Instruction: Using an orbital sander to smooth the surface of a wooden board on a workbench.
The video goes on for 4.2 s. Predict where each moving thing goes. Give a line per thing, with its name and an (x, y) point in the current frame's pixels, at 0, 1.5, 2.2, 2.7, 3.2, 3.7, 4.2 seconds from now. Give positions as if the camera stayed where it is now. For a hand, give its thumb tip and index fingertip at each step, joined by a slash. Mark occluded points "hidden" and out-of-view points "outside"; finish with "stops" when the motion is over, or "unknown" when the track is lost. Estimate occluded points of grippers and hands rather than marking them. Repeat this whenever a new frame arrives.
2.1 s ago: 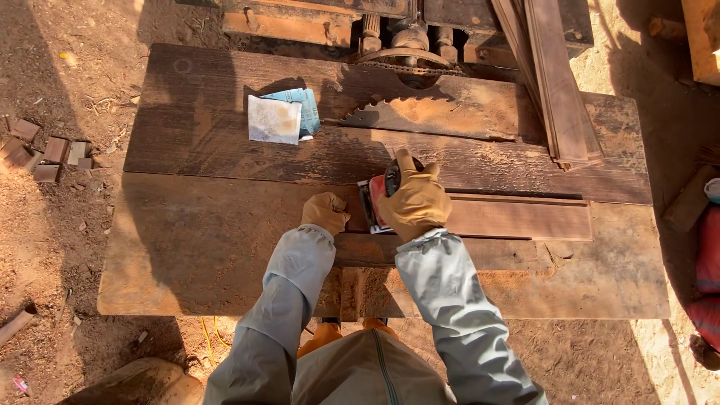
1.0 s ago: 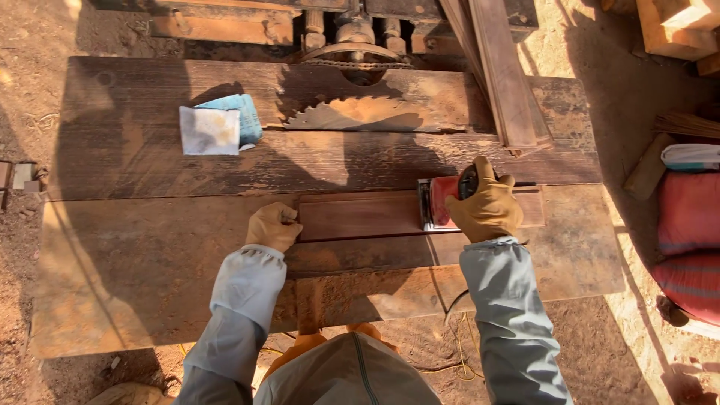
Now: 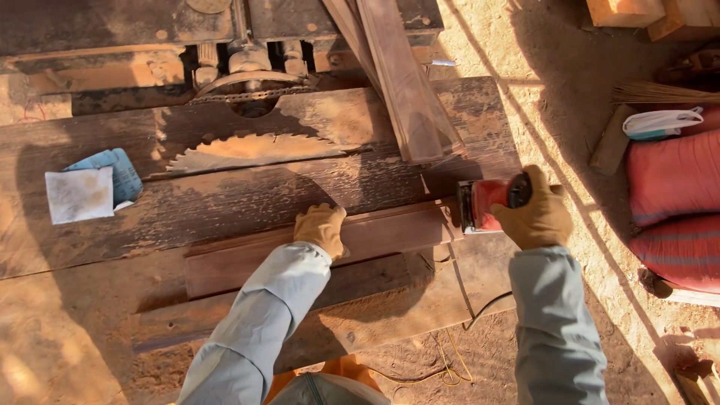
red and black orbital sander: (492, 204) (515, 215) (455, 206) (443, 204) (410, 213) (323, 227) (336, 224)
reddish-brown wooden board: (338, 242) (338, 227) (340, 233) (330, 235) (326, 238) (323, 237) (337, 236)
left hand: (345, 247)/(339, 213) (310, 219)/(300, 203) (251, 259)/(232, 225) (253, 261)/(237, 227) (254, 258)/(235, 225) (250, 265)/(239, 223) (257, 267)/(247, 226)
right hand: (493, 211)/(519, 174) (520, 221)/(559, 188) (458, 207)/(484, 165) (444, 205)/(467, 166) (412, 214)/(434, 172) (332, 233)/(343, 188) (341, 223)/(356, 177)

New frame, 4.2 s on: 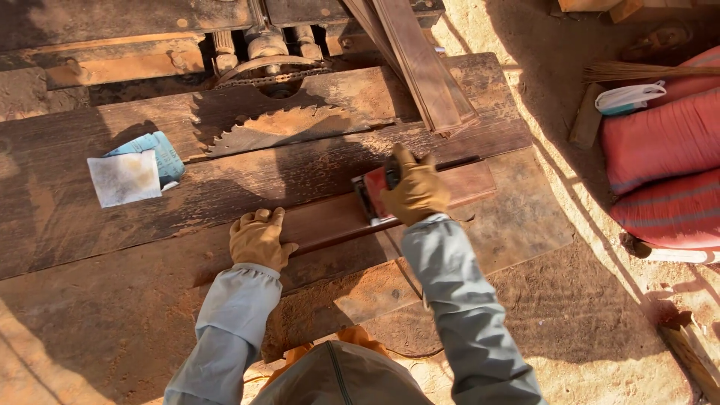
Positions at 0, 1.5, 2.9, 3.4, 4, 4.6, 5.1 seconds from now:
red and black orbital sander: (380, 192) (410, 187) (457, 169) (493, 161) (437, 176) (333, 208) (301, 216)
left hand: (296, 249)/(279, 210) (294, 248)/(274, 208) (304, 250)/(279, 210) (300, 251)/(278, 213) (295, 250)/(268, 209) (279, 250)/(269, 212) (290, 248)/(267, 206)
right hand: (385, 190)/(394, 146) (413, 187)/(425, 143) (463, 169)/(473, 132) (495, 162)/(516, 123) (440, 178)/(455, 136) (337, 207)/(346, 157) (293, 203)/(310, 166)

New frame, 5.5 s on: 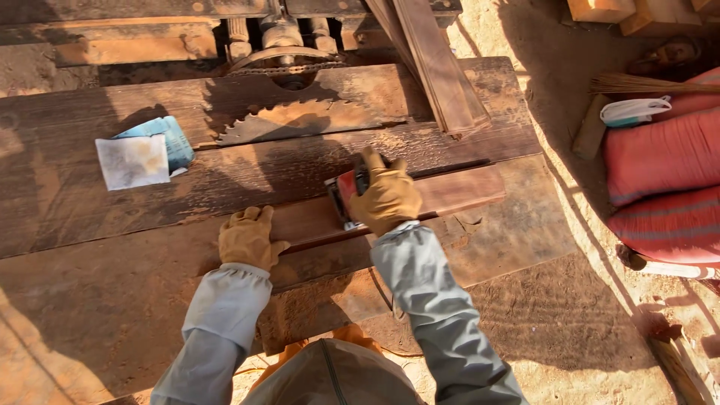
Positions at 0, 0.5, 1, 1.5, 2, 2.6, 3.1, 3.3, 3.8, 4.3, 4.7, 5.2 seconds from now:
red and black orbital sander: (352, 196) (470, 167) (490, 163) (510, 164) (469, 171) (371, 194) (314, 203) (336, 199) (465, 164) (529, 156) (518, 155) (446, 170)
reddish-brown wooden board: (377, 206) (378, 201) (399, 197) (400, 195) (393, 199) (381, 206) (380, 200) (382, 201) (388, 193) (415, 184) (408, 184) (382, 194)
left hand: (289, 246)/(267, 207) (292, 247)/(269, 208) (291, 248)/(269, 208) (293, 248)/(270, 209) (292, 249)/(268, 210) (295, 244)/(273, 204) (295, 243)/(275, 206) (299, 242)/(280, 206) (305, 240)/(282, 203) (307, 243)/(282, 205) (307, 240)/(280, 203) (302, 237)/(278, 200)
right hand: (346, 180)/(368, 146) (475, 164)/(491, 129) (490, 162)/(512, 126) (511, 166)/(534, 129) (474, 174)/(491, 137) (377, 196)/(390, 149) (315, 201)/(330, 157) (344, 197)/(352, 146) (471, 168)/(485, 130) (533, 159)/(559, 119) (521, 157)/(547, 117) (448, 171)/(468, 128)

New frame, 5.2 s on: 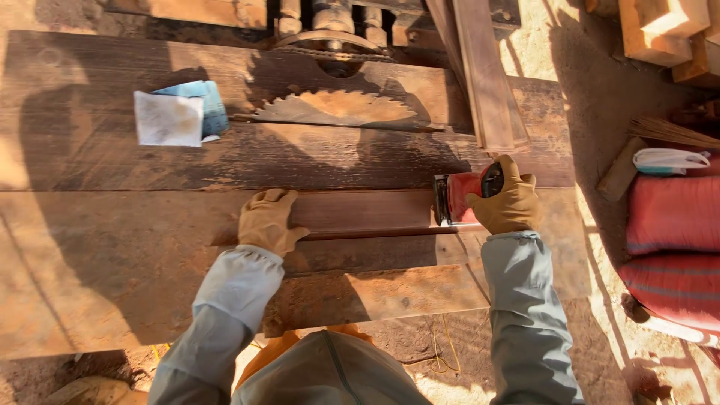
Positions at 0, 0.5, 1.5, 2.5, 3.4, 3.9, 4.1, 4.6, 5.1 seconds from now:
red and black orbital sander: (465, 197) (383, 199) (307, 208) (383, 204) (527, 197) (511, 201) (481, 200) (408, 198) (506, 198)
reddish-brown wooden board: (396, 210) (397, 215) (385, 223) (400, 214) (428, 206) (425, 209) stops
left hand: (306, 233)/(290, 191) (290, 231)/(281, 216) (230, 218)/(228, 209) (297, 228)/(284, 198) (336, 227)/(328, 191) (333, 225)/(325, 189) stops
right hand: (467, 198)/(497, 159) (385, 203)/(410, 160) (306, 206)/(334, 160) (385, 205)/(408, 165) (529, 198)/(559, 167) (512, 202)/(539, 170) (485, 203)/(507, 170) (412, 185)/(433, 155) (509, 206)/(527, 172)

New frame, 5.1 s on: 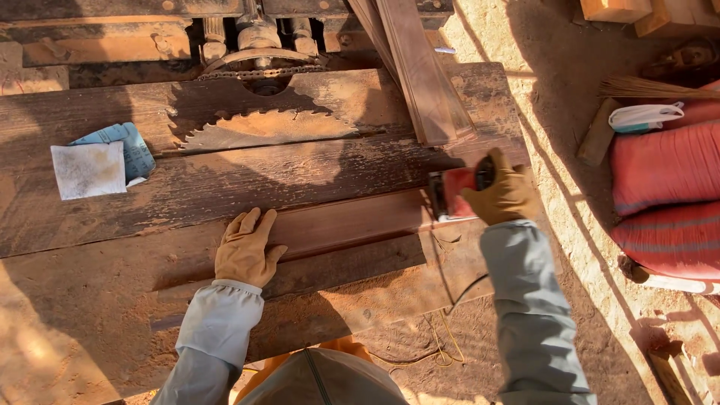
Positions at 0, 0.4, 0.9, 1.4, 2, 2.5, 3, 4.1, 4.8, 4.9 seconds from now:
red and black orbital sander: (460, 191) (503, 184) (458, 190) (352, 208) (251, 232) (233, 230) (323, 220) (501, 182) (416, 198) (386, 202)
reddish-brown wooden board: (358, 222) (360, 218) (355, 218) (326, 230) (319, 240) (319, 240) (332, 236) (381, 210) (361, 221) (352, 225)
left hand: (283, 247)/(270, 211) (283, 249)/(271, 213) (279, 247)/(267, 212) (255, 254)/(240, 215) (198, 272)/(197, 251) (187, 276)/(181, 254) (269, 262)/(255, 230) (293, 267)/(258, 234) (298, 274)/(258, 234) (298, 275)/(257, 234)
right hand: (464, 199)/(477, 161) (506, 187)/(532, 152) (458, 193)/(485, 152) (352, 213)/(372, 170) (253, 231)/(270, 176) (226, 217)/(250, 170) (321, 223)/(348, 172) (501, 182)/(530, 145) (417, 199)/(439, 159) (388, 206)/(408, 163)

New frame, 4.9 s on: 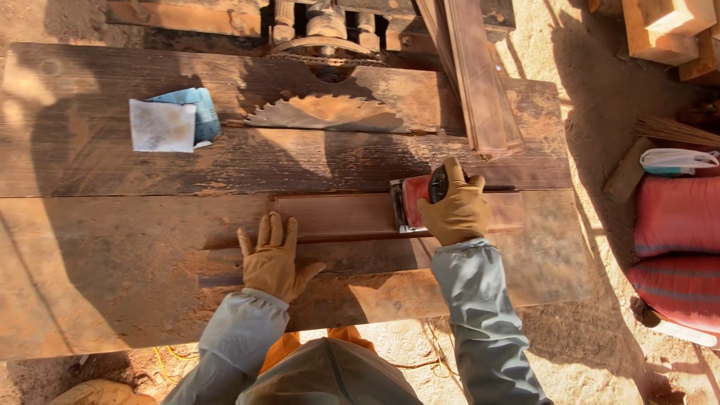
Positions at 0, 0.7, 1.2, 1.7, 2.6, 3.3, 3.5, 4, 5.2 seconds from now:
red and black orbital sander: (419, 200) (373, 200) (487, 194) (502, 191) (485, 192) (340, 203) (329, 203) (448, 196) (505, 195)
reddish-brown wooden board: (394, 214) (387, 212) (402, 206) (416, 201) (409, 203) (380, 214) (383, 212) (406, 208) (409, 203)
right hand: (421, 204)/(445, 165) (375, 200)/(394, 158) (490, 194)/(514, 160) (505, 193)/(531, 157) (490, 194)/(517, 158) (341, 200)/(364, 155) (330, 192)/(358, 160) (455, 200)/(475, 157) (506, 199)/(537, 164)

